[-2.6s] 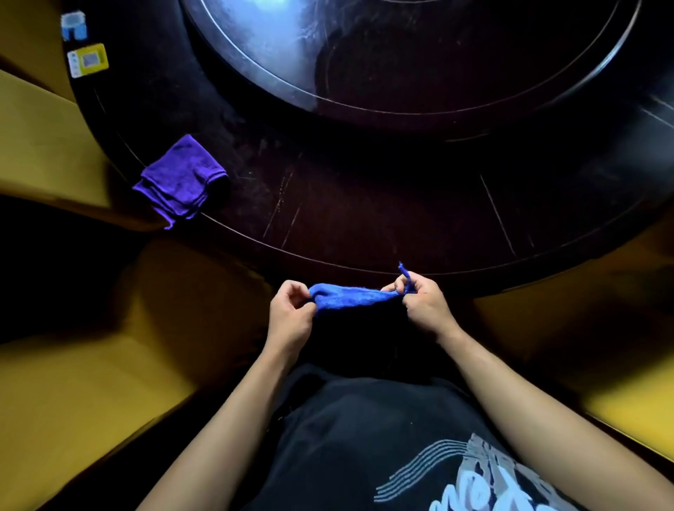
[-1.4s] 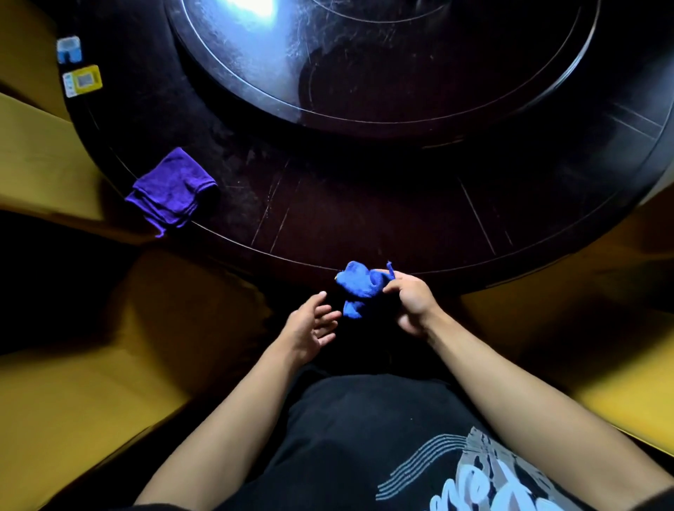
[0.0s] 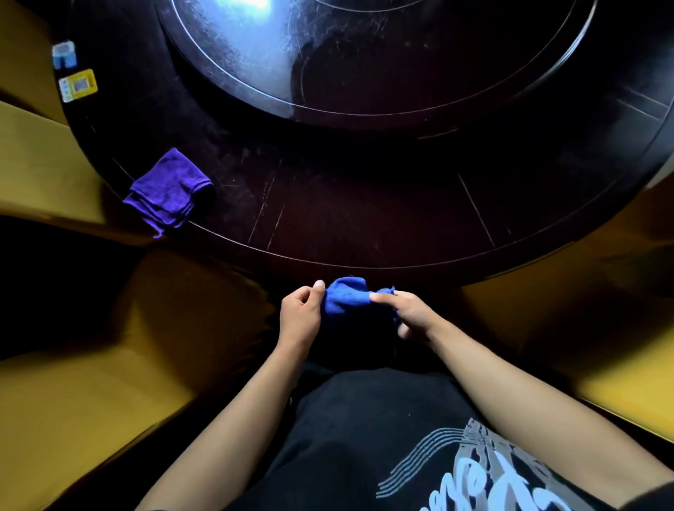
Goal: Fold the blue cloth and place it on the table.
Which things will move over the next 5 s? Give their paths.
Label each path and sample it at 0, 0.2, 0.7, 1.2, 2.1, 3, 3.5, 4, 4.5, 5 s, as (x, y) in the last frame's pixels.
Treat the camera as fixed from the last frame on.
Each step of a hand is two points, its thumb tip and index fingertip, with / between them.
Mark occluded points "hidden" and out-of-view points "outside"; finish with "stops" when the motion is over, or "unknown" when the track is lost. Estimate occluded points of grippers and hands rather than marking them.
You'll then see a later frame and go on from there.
blue cloth: (351, 298) (359, 293) (354, 296) (367, 294) (356, 281) (323, 286) (274, 253) (238, 225) (231, 227) (232, 228)
left hand: (321, 282)/(318, 309) (321, 280)/(315, 311) (322, 263)/(311, 294) (327, 290)/(319, 271) (340, 287)/(325, 274) (316, 278)/(307, 283) (250, 254)/(246, 236) (215, 220)/(207, 201) (197, 244)/(191, 234) (157, 248)/(161, 247)
right hand: (367, 301)/(372, 301) (373, 305)/(380, 288) (376, 311)/(373, 300) (387, 275)/(375, 270) (378, 289)/(384, 271) (345, 307)/(341, 300) (288, 251)/(284, 242) (247, 223)/(246, 215) (249, 222)/(257, 216) (193, 183)/(205, 175)

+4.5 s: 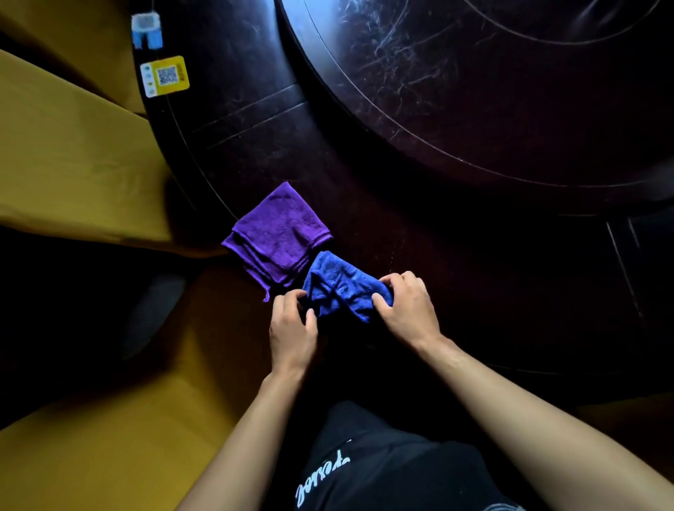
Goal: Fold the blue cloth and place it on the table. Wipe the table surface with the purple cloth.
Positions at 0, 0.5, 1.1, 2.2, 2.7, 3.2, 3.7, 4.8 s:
purple cloth: (278, 236) (276, 235) (276, 237) (619, 291) outside outside outside (641, 356)
left hand: (310, 311)/(304, 297) (252, 300)/(258, 299) (265, 267)/(259, 265) (599, 291)/(596, 280) (619, 281)/(627, 271) (597, 262)/(596, 235) (593, 258)/(597, 234) (593, 256)/(598, 236)
right hand: (376, 294)/(381, 284) (316, 237)/(325, 224) (282, 236)/(289, 234) (654, 306)/(668, 285) outside (667, 274)/outside outside (636, 349)/(639, 331)

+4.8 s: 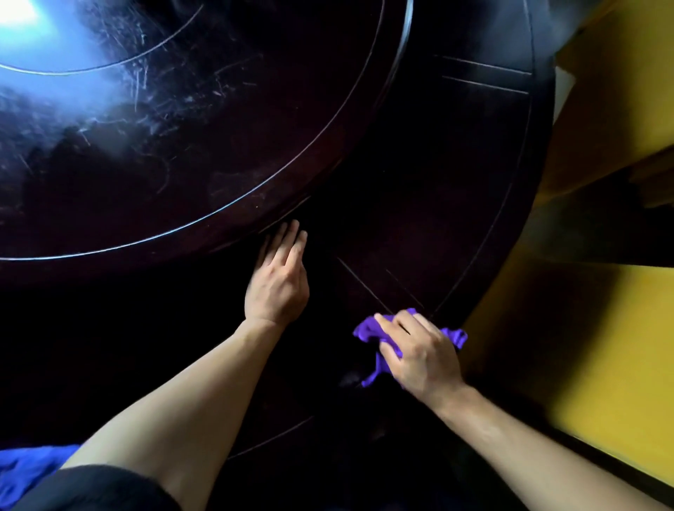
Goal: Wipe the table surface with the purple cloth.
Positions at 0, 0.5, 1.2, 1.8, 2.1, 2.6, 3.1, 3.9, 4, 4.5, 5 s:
purple cloth: (395, 335) (368, 330) (357, 343) (267, 389) (273, 353) (144, 384) (34, 351) (47, 416) (76, 434) outside (5, 369)
left hand: (295, 262)/(297, 234) (296, 263)/(299, 234) (288, 259)/(295, 234) (140, 337)/(144, 310) (45, 354)/(40, 327) outside outside outside outside outside outside
right hand: (383, 334)/(380, 310) (353, 329)/(352, 308) (334, 352)/(342, 329) (247, 402)/(253, 371) (279, 351)/(278, 323) (150, 368)/(147, 343) (37, 361)/(24, 342) (24, 445)/(32, 424) (63, 476)/(73, 465) outside (8, 366)/outside

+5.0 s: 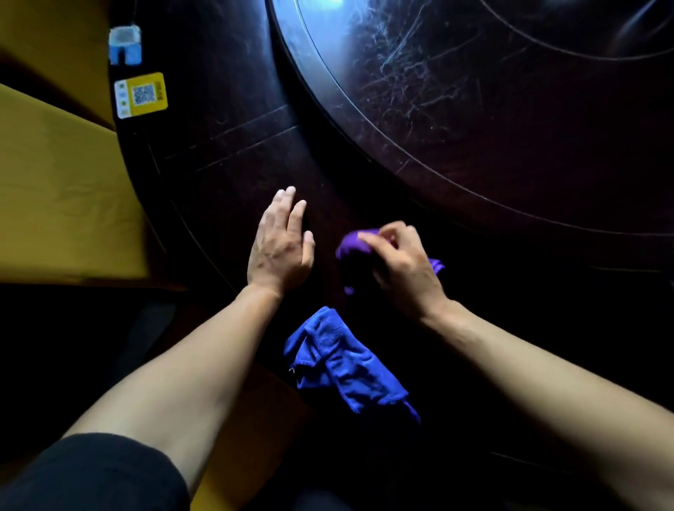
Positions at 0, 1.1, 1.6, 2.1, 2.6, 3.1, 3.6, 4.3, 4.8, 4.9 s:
purple cloth: (369, 255) (470, 212) (527, 82) (501, 205) (498, 183) (603, 186) outside (533, 95) (486, 134) (458, 159)
left hand: (304, 235)/(295, 204) (329, 185)/(322, 169) (425, 113)/(419, 85) (423, 113)/(421, 88) (432, 118)/(421, 93) (435, 120)/(426, 96) (427, 118)/(424, 92) (410, 112)/(421, 103) (409, 103)/(414, 104) (413, 99)/(411, 112)
right hand: (372, 254)/(363, 228) (483, 231)/(484, 191) (537, 77)/(538, 60) (491, 211)/(488, 201) (495, 196)/(500, 182) (600, 194)/(604, 186) outside (533, 97)/(536, 88) (480, 151)/(479, 130) (459, 178)/(452, 157)

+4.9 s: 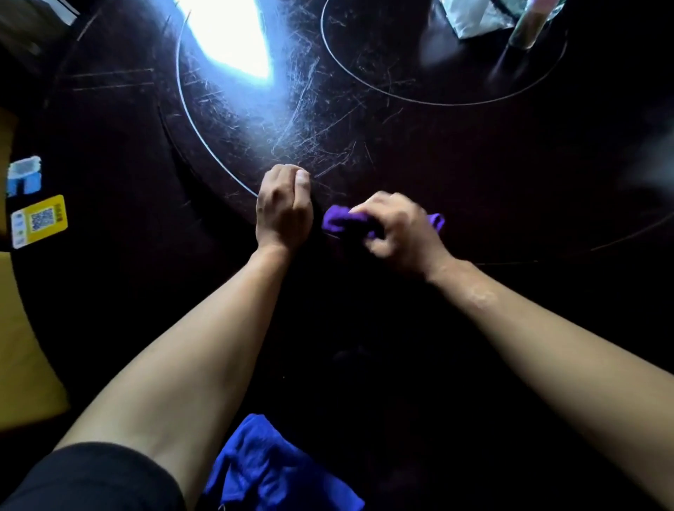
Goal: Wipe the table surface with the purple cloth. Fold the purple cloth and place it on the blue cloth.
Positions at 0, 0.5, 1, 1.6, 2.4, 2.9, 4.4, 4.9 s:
purple cloth: (360, 221) (274, 312) (407, 441) outside outside outside outside outside
left hand: (299, 175)/(306, 184) (225, 290)/(232, 274) (225, 338)/(219, 310) (383, 409)/(389, 368) (425, 438)/(409, 387) outside outside outside
right hand: (365, 239)/(354, 220) (267, 326)/(257, 311) (391, 468)/(377, 460) outside outside/(659, 480) outside outside outside

